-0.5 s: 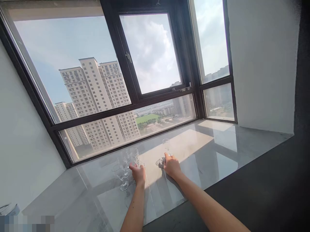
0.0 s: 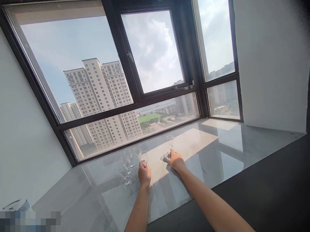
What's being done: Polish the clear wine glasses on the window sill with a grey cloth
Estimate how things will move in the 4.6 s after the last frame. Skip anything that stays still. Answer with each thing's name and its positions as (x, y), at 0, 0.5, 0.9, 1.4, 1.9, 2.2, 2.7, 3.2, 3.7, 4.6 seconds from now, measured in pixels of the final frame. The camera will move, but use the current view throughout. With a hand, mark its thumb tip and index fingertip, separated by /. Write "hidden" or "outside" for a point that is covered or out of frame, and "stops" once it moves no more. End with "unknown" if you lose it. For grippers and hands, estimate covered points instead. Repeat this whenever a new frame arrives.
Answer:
grey cloth: (167, 157) (165, 160) (161, 158) (167, 155) (165, 156) (168, 153) (163, 158) (168, 154) (189, 149) (189, 149)
clear wine glass: (144, 160) (150, 161) (155, 162) (157, 158) (153, 158) (147, 159) (156, 157) (155, 157) (163, 158) (175, 147)
left hand: (145, 165)/(145, 162) (151, 163)/(152, 163) (154, 166)/(156, 166) (154, 163)/(156, 166) (148, 165)/(150, 162) (150, 166)/(154, 163) (156, 164)/(155, 158) (157, 164)/(157, 162) (166, 166)/(166, 167) (171, 158)/(173, 159)
right hand: (170, 157)/(169, 152) (167, 162)/(164, 153) (164, 159)/(160, 152) (168, 156)/(168, 147) (166, 156)/(165, 147) (170, 153)/(170, 145) (165, 158)/(164, 149) (169, 153)/(171, 145) (190, 147)/(191, 141) (189, 148)/(190, 141)

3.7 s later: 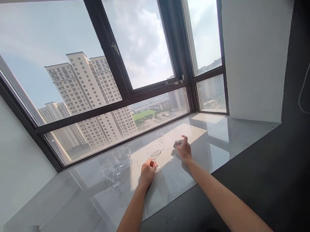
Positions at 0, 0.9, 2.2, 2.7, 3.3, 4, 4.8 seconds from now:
grey cloth: (179, 144) (179, 145) (179, 147) (179, 146) (163, 156) (148, 164) (154, 161)
clear wine glass: (153, 157) (165, 144) stops
clear wine glass: (111, 177) (111, 177) (113, 173) (113, 172) (146, 160) (143, 166) (145, 162)
left hand: (156, 164)/(156, 165) (161, 156)/(163, 157) (116, 178)/(117, 177) (117, 178)/(118, 178) (142, 168)/(142, 160) (140, 168)/(144, 164) (143, 166)/(146, 164)
right hand: (179, 143)/(181, 136) (179, 144)/(180, 137) (180, 145)/(183, 139) (179, 145)/(183, 139) (164, 155)/(163, 147) (151, 168)/(144, 165) (158, 162)/(155, 153)

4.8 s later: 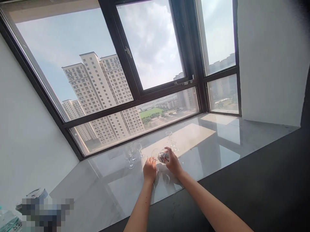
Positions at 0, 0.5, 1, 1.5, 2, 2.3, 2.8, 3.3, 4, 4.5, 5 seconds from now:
grey cloth: (164, 157) (167, 156) (166, 155) (187, 152) (189, 150) (189, 150) (190, 150) (191, 148) (192, 149) (193, 149) (180, 155)
clear wine glass: (155, 157) (156, 157) (157, 159) (152, 160) (159, 158) (167, 153) (171, 152) (181, 151) (178, 149) stops
clear wine glass: (130, 159) (130, 159) (130, 159) (130, 159) (130, 159) (130, 159) (130, 159) (130, 159) (128, 158) (132, 155) (144, 158)
left hand: (153, 160)/(155, 159) (152, 160)/(154, 160) (153, 162)/(155, 161) (152, 162)/(155, 161) (160, 160)/(161, 160) (171, 158)/(171, 159) (174, 159)/(174, 162) (180, 155)/(181, 155) (130, 162)/(124, 160) (136, 161)/(138, 161) (145, 164)/(148, 164)
right hand: (167, 157)/(165, 149) (167, 156)/(168, 149) (166, 156)/(166, 149) (186, 151)/(186, 145) (188, 149)/(190, 143) (189, 149)/(191, 143) (190, 148)/(193, 142) (192, 147)/(194, 142) (190, 148)/(195, 142) (191, 147)/(197, 143) (177, 156)/(182, 148)

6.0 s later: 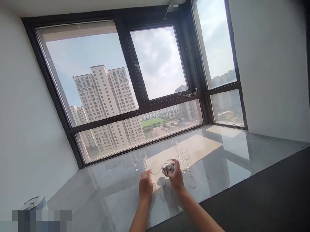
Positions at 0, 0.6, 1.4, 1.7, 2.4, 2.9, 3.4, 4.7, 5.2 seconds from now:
grey cloth: (169, 169) (167, 170) (166, 174) (168, 170) (202, 159) (199, 160) (197, 160) stops
clear wine glass: (155, 169) (149, 171) (150, 172) (154, 173) (152, 168) (151, 169) (150, 170) (154, 168) (166, 156)
left hand: (149, 176)/(153, 172) (147, 178)/(152, 175) (149, 178)/(154, 176) (152, 176)/(154, 175) (152, 174)/(153, 178) (152, 174)/(151, 182) (152, 174)/(151, 181) (159, 176)/(156, 181) (169, 164)/(169, 167)
right hand: (169, 168)/(171, 160) (167, 169)/(170, 161) (166, 175)/(164, 166) (168, 170)/(169, 163) (203, 159)/(206, 152) (201, 160)/(203, 153) (200, 160)/(200, 153) stops

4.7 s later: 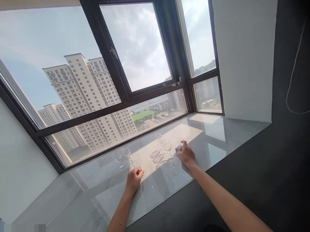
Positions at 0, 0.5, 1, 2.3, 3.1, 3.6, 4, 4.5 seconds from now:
clear wine glass: (137, 164) (150, 149) (153, 144) stops
left hand: (142, 171)/(139, 176) (154, 157)/(153, 159) (154, 154)/(155, 151) (133, 159)/(134, 160) stops

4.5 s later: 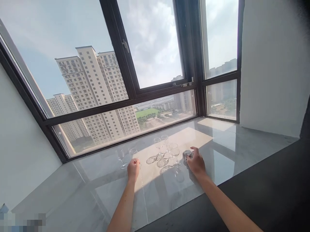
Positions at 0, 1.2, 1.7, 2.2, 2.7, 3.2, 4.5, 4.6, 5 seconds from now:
grey cloth: (187, 155) (188, 154) (190, 154) (189, 154) (190, 154) (155, 172) (193, 155) (193, 155) (190, 155)
clear wine glass: (134, 155) (136, 154) (143, 153) (149, 155) (153, 160) (151, 163) (155, 159) (155, 158) (154, 155)
left hand: (138, 160)/(139, 160) (140, 160)/(141, 160) (143, 160)/(145, 159) (149, 160)/(150, 162) (153, 165)/(155, 169) (151, 167)/(154, 170) (156, 166)/(159, 165) (156, 166)/(158, 166) (159, 166)/(159, 166)
right hand: (189, 154)/(191, 148) (189, 154)/(191, 147) (189, 153)/(193, 147) (190, 154)/(192, 147) (191, 156)/(194, 148) (163, 181)/(151, 174) (193, 153)/(197, 148) (193, 153)/(197, 148) (192, 154)/(194, 148)

